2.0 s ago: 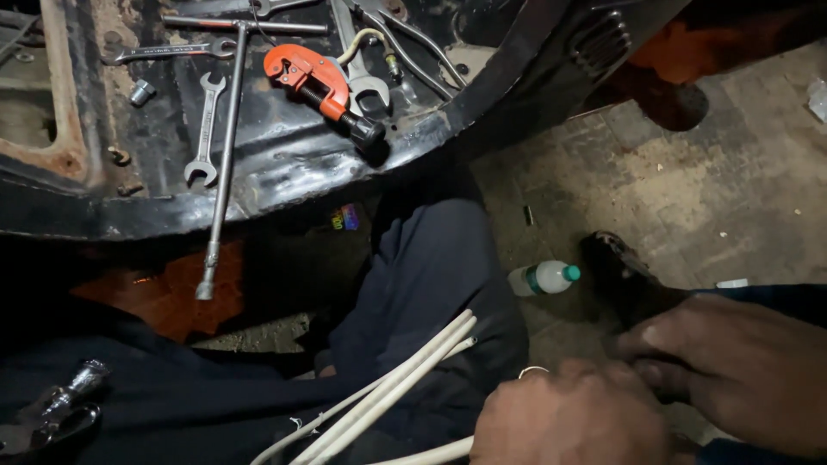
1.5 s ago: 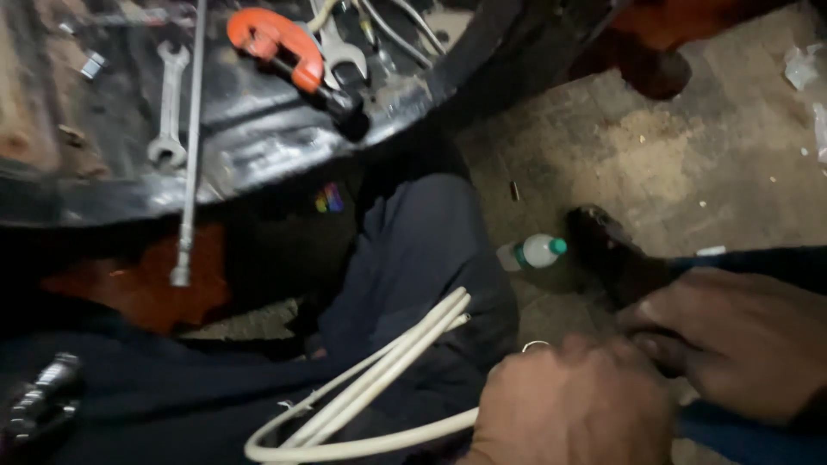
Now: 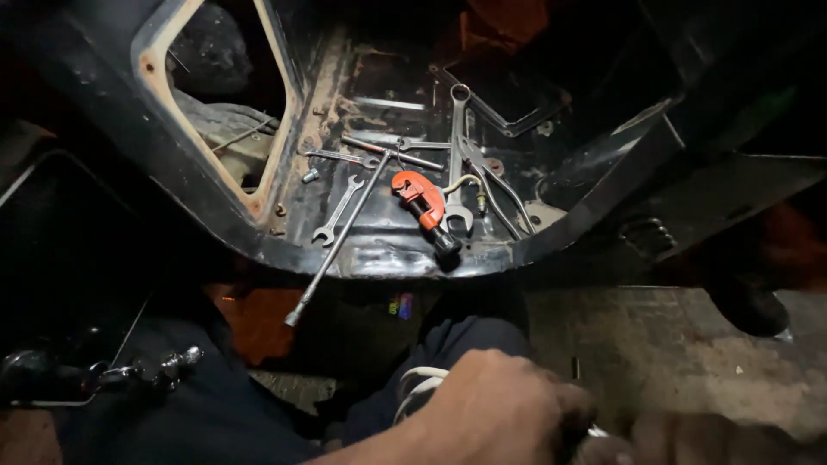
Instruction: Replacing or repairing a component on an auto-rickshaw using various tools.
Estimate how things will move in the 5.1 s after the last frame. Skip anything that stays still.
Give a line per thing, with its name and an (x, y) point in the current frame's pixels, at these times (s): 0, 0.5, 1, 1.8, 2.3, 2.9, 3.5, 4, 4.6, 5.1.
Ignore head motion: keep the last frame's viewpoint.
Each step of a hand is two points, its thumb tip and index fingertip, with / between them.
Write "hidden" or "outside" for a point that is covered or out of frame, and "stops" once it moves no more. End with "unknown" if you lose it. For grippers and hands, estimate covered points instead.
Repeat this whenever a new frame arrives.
coiled white tubing with metal end: (420, 387) (442, 395) (462, 403) (492, 393) (501, 390) (498, 389) (488, 389) (494, 391) (498, 395) (487, 392)
brass T-fitting: hidden hidden hidden (752, 438) (765, 437) (765, 440) (825, 452) (746, 439) (789, 439) (800, 455)
left hand: (598, 441)/(581, 418) (595, 457)/(596, 451) outside/(624, 448) (690, 425)/(679, 420) (717, 450)/(714, 406) (723, 462)/(724, 393) (697, 430)/(661, 375) (666, 425)/(659, 408) (714, 445)/(734, 419) (725, 448)/(726, 415)

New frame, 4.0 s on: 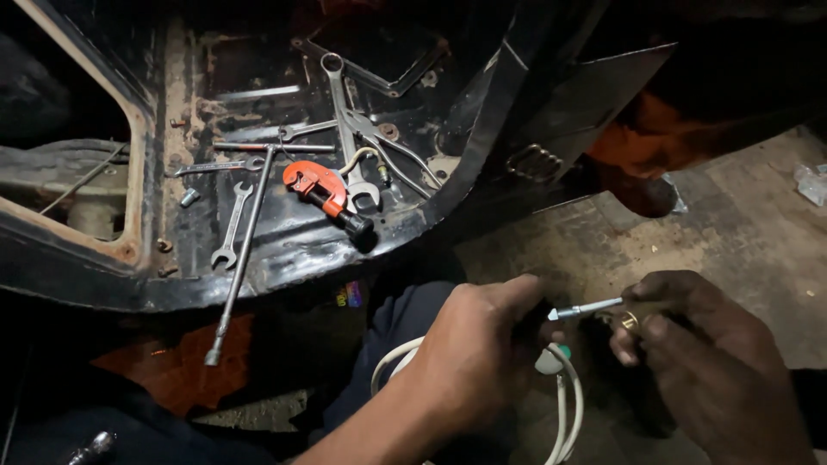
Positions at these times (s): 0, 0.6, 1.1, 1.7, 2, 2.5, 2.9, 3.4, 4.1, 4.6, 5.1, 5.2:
coiled white tubing with metal end: (401, 358) (397, 362) (390, 362) (394, 363) (394, 366) (360, 365) (361, 385) (375, 386) (367, 379) (342, 358) (341, 350) (345, 349)
brass T-fitting: (640, 318) (656, 311) (688, 314) (707, 303) (702, 313) (685, 318) hidden hidden hidden (642, 305) (652, 294) (658, 301)
left hand: (556, 334)/(548, 321) (589, 341)/(602, 312) (596, 342)/(597, 310) (605, 346)/(600, 309) (617, 352)/(609, 315) (567, 367)/(571, 342) (574, 396)/(580, 352) (519, 410)/(526, 381) (516, 364)/(504, 363) (561, 347)/(577, 300) (578, 350)/(565, 299) (582, 333)/(576, 301)
right hand: (661, 309)/(641, 299) (686, 336)/(672, 289) (722, 322)/(682, 296) (785, 306)/(782, 286) (691, 332)/(688, 265) (647, 324)/(640, 282) (628, 349)/(639, 298) (655, 377)/(649, 319) (634, 320)/(638, 317) (632, 329)/(611, 265) (734, 298)/(737, 276) (706, 291)/(708, 285)

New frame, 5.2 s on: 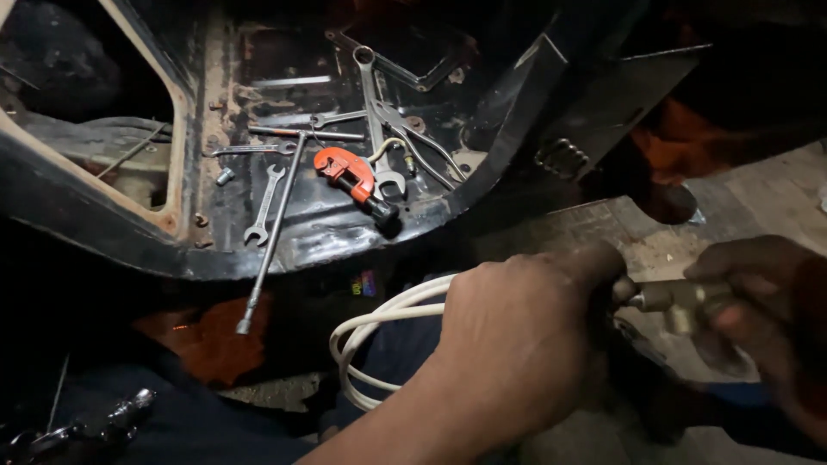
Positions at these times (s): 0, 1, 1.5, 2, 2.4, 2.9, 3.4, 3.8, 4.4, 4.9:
coiled white tubing with metal end: (388, 320) (463, 401) (456, 419) (255, 416) (231, 371) (248, 365) (233, 365) (231, 370) (52, 453) (72, 440)
brass T-fitting: (681, 300) (680, 297) (631, 338) (376, 214) (330, 219) stops
left hand: (620, 314)/(614, 284) (553, 290)/(558, 251) (464, 274)/(478, 240) (162, 367)/(192, 352) (207, 315)/(201, 316) (231, 313)/(227, 313) (226, 307)/(224, 308) (217, 311)/(212, 298) (240, 333)/(238, 312) (258, 337)/(245, 288)
right hand: (731, 292)/(732, 287) (715, 307)/(724, 278) (655, 342)/(650, 320) (382, 208)/(378, 202) (334, 212)/(340, 195) (409, 142)/(400, 128) (411, 135)/(402, 113) (413, 124)/(411, 112) (287, 312)/(278, 294) (283, 317)/(287, 311)

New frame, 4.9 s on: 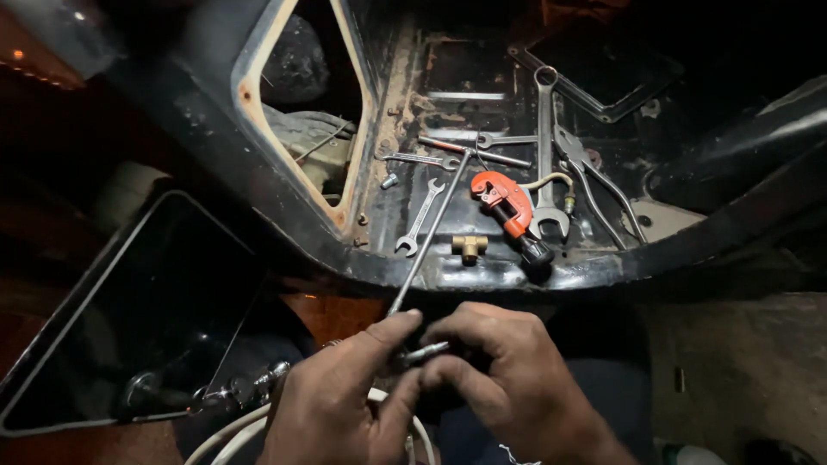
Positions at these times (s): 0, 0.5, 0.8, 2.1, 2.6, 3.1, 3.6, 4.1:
coiled white tubing with metal end: (258, 424) (367, 404) (379, 410) hidden hidden (356, 353) (357, 401) outside
brass T-fitting: (469, 245) (469, 245) (469, 245) (469, 245) (469, 245) (469, 245) (466, 246) (499, 306)
orange pipe cutter: (508, 211) (524, 174) (599, 128) (498, 214) stops
small open-ended wrench: (420, 159) (420, 159) (420, 159) (420, 159) (400, 160) (409, 169) stops
left hand: (416, 373)/(411, 320) (402, 365)/(393, 349) (380, 360)/(372, 344) unknown
right hand: (434, 353)/(434, 345) (555, 196)/(562, 170) (607, 154)/(625, 134) (469, 191)/(467, 171) (431, 160)/(429, 146) (492, 193)/(492, 178) (488, 262)/(468, 210) (484, 328)/(480, 290)

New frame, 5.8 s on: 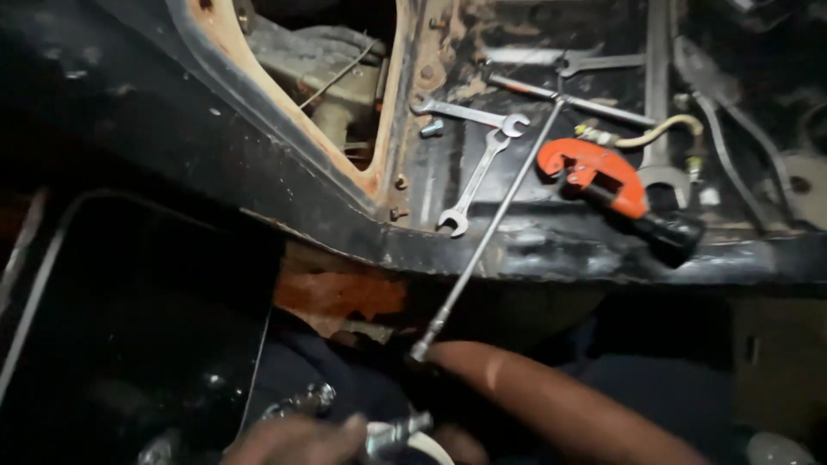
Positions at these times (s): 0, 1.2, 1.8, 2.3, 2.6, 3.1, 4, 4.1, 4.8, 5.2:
coiled white tubing with metal end: (413, 442) outside outside outside outside outside outside outside outside outside
left hand: outside/(349, 427) outside outside outside outside outside outside outside outside outside
right hand: (436, 362)/(428, 356) outside/(617, 445) outside/(577, 427) outside/(544, 435) outside/(537, 427) outside/(528, 427) outside/(516, 441) outside/(520, 436) outside/(520, 435) outside/(525, 426)

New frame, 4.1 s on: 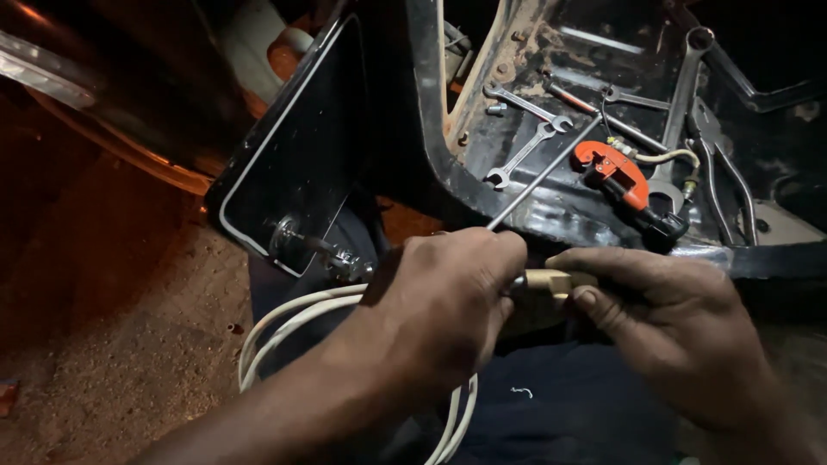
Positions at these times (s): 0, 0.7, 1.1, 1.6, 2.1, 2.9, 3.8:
coiled white tubing with metal end: (336, 329) (468, 377) (468, 379) (476, 383) (343, 313) (488, 365) (502, 388)
brass T-fitting: (556, 283) (556, 282) (560, 285) (561, 294) (569, 294) (562, 303) (574, 307)
left hand: (509, 280)/(507, 271) (523, 290)/(505, 289) (529, 295)/(506, 270) (529, 299)/(524, 270) (517, 303)/(509, 289) (527, 304)/(524, 308) (553, 337)/(544, 316)
right hand: (579, 302)/(562, 269) (583, 296)/(564, 266) (586, 294)/(566, 265) (589, 303)/(569, 272) (590, 294)/(572, 277) (580, 308)/(558, 289) (597, 303)/(578, 295)

